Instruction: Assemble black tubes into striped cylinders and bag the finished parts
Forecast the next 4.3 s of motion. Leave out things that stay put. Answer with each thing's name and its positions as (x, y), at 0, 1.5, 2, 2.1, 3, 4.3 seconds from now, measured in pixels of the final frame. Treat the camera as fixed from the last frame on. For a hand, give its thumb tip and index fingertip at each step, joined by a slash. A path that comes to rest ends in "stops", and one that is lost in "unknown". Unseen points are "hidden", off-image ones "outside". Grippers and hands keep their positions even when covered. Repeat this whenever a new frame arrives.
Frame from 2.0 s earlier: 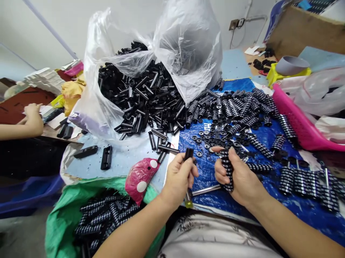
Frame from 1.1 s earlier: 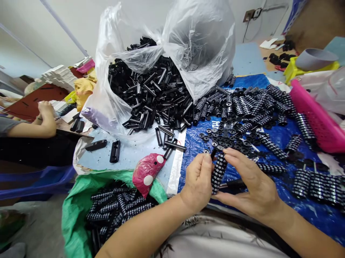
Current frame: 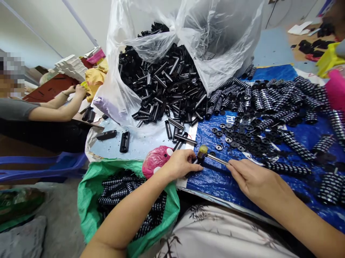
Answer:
small mallet with yellow tip: (224, 163) (241, 181) (241, 181) (241, 181) (241, 181) (237, 177)
black plastic tube: hidden (193, 129) (190, 142) (191, 143) (232, 156) (198, 156)
striped cylinder: hidden hidden (267, 96) (279, 103) (247, 151) (191, 162)
left hand: (205, 168)/(197, 165) (191, 132)/(194, 132) (195, 137)/(195, 140) (196, 136)/(196, 140) (254, 163)/(243, 161) (202, 159)/(200, 156)
right hand: (232, 168)/(227, 163) (288, 98)/(285, 98) (266, 103)/(273, 95) (275, 109)/(275, 103) (258, 142)/(238, 137) (244, 182)/(238, 175)

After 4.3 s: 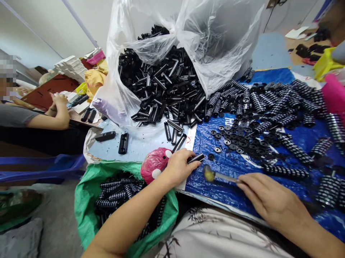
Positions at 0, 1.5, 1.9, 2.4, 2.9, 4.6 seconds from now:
small mallet with yellow tip: (235, 181) (241, 185) (241, 185) (241, 185) (241, 185) hidden
black plastic tube: hidden (179, 139) (178, 128) (195, 144) (207, 145) (216, 164)
striped cylinder: hidden hidden hidden hidden (254, 149) (220, 181)
left hand: (201, 162)/(198, 159) (179, 142)/(175, 143) (177, 134)/(177, 139) (197, 146)/(194, 145) (212, 146)/(210, 147) (222, 165)/(220, 167)
right hand: (242, 185)/(236, 178) (247, 174)/(241, 168) (283, 109)/(275, 114) (283, 115)/(279, 120) (248, 151)/(253, 145) (219, 189)/(223, 162)

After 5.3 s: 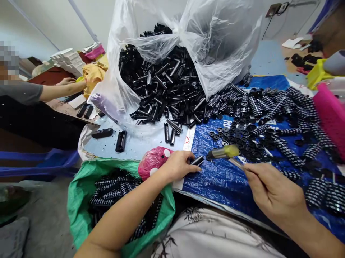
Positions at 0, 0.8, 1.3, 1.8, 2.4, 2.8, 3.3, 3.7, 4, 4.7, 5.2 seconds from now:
small mallet with yellow tip: (240, 166) (218, 191) (226, 191) (232, 191) (239, 184) stops
black plastic tube: (197, 162) (189, 162) hidden hidden hidden hidden hidden hidden hidden hidden hidden
striped cylinder: (190, 166) (180, 174) hidden hidden hidden hidden hidden hidden hidden hidden hidden
black plastic tube: hidden hidden hidden hidden (168, 129) (169, 128) (202, 145) (195, 147) (217, 148) (223, 154) (225, 151)
striped cylinder: hidden hidden hidden hidden hidden hidden (277, 103) (275, 122) (260, 149) (234, 162) (230, 165)
left hand: (201, 169)/(197, 165) (187, 171)/(183, 166) (157, 231)/(166, 214) (116, 216)/(124, 198) (169, 129)/(166, 130) (176, 125)/(170, 127) (210, 138)/(203, 140) (206, 139)/(199, 141) (226, 144)/(221, 147) (249, 162)/(236, 161) (235, 152)/(234, 156)
right hand: (245, 176)/(238, 170) (224, 194)/(217, 187) unknown

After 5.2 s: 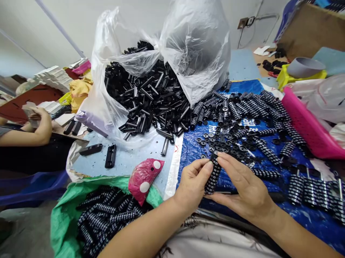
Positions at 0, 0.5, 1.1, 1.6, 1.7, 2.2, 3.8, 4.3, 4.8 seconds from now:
small mallet with yellow tip: (226, 192) (223, 195) (216, 187) (221, 196) (222, 196) (227, 193) stops
black plastic tube: (208, 162) (187, 165) (190, 168) (141, 218) hidden hidden hidden hidden hidden
striped cylinder: (213, 176) (181, 172) (181, 182) (135, 216) hidden hidden hidden hidden hidden
black plastic tube: hidden hidden hidden hidden hidden (160, 142) (196, 171) (200, 165) (204, 167)
striped cylinder: hidden hidden hidden hidden hidden hidden (205, 167) (207, 183) (205, 182)
left hand: (214, 163)/(217, 165) (193, 169)/(192, 166) (195, 178)/(186, 171) (151, 204)/(151, 194) (148, 161)/(148, 166) (159, 147)/(162, 144) (217, 178)/(212, 170) (199, 162)/(207, 175) (209, 172)/(208, 169)
right hand: (211, 188)/(221, 161) (226, 196)/(222, 187) (217, 190)/(208, 183) (225, 198)/(221, 193) (223, 198)/(221, 195) (236, 113)/(240, 110) (213, 172)/(202, 152) (205, 197)/(212, 167) (205, 197)/(212, 165)

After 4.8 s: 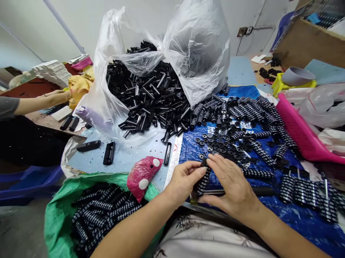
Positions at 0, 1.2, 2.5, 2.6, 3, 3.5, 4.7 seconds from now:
small mallet with yellow tip: (221, 191) (209, 197) (228, 191) (228, 191) (228, 191) (228, 191) (224, 165)
black plastic tube: (203, 164) (177, 176) hidden hidden hidden hidden hidden
striped cylinder: (204, 179) (168, 186) hidden hidden hidden hidden hidden
black plastic tube: hidden hidden (170, 149) (173, 152) (195, 163) (203, 164) (187, 167)
striped cylinder: hidden hidden (229, 121) (234, 129) (230, 168) (212, 171) (181, 171)
left hand: (208, 169)/(206, 167) (174, 189)/(173, 182) (173, 146)/(170, 147) (177, 148)/(175, 149) (201, 157)/(199, 160) (224, 170)/(215, 170) (192, 176)/(186, 172)
right hand: (202, 193)/(210, 162) (214, 199)/(208, 194) (231, 123)/(233, 120) (238, 125)/(237, 125) (231, 144)/(217, 150) (211, 183)/(223, 147) (227, 177)/(220, 170)

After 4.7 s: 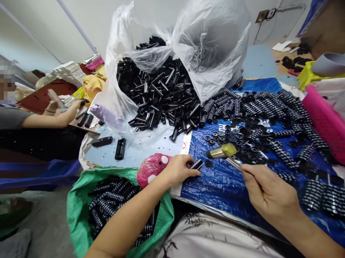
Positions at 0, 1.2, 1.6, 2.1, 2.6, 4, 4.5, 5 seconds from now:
small mallet with yellow tip: (237, 165) (236, 192) (236, 192) (236, 192) (236, 192) (236, 192) (232, 181) (222, 178)
black plastic tube: hidden (166, 125) (169, 132) (186, 139) (192, 150) (217, 164) (195, 165) (196, 164)
striped cylinder: hidden hidden (234, 106) (234, 109) (251, 141) (221, 173) (189, 168) (187, 176)
left hand: (201, 174)/(195, 170) (174, 130)/(171, 131) (164, 136)/(166, 138) (182, 140)/(180, 139) (195, 146)/(192, 146) (229, 163)/(227, 164) (199, 171)/(196, 167) (199, 174)/(192, 168)
right hand: (240, 177)/(233, 170) (238, 137)/(234, 135) (232, 112)/(239, 107) (230, 111)/(237, 107) (262, 119)/(249, 129) (218, 186)/(233, 160) (239, 188)/(232, 181) (222, 184)/(210, 175)

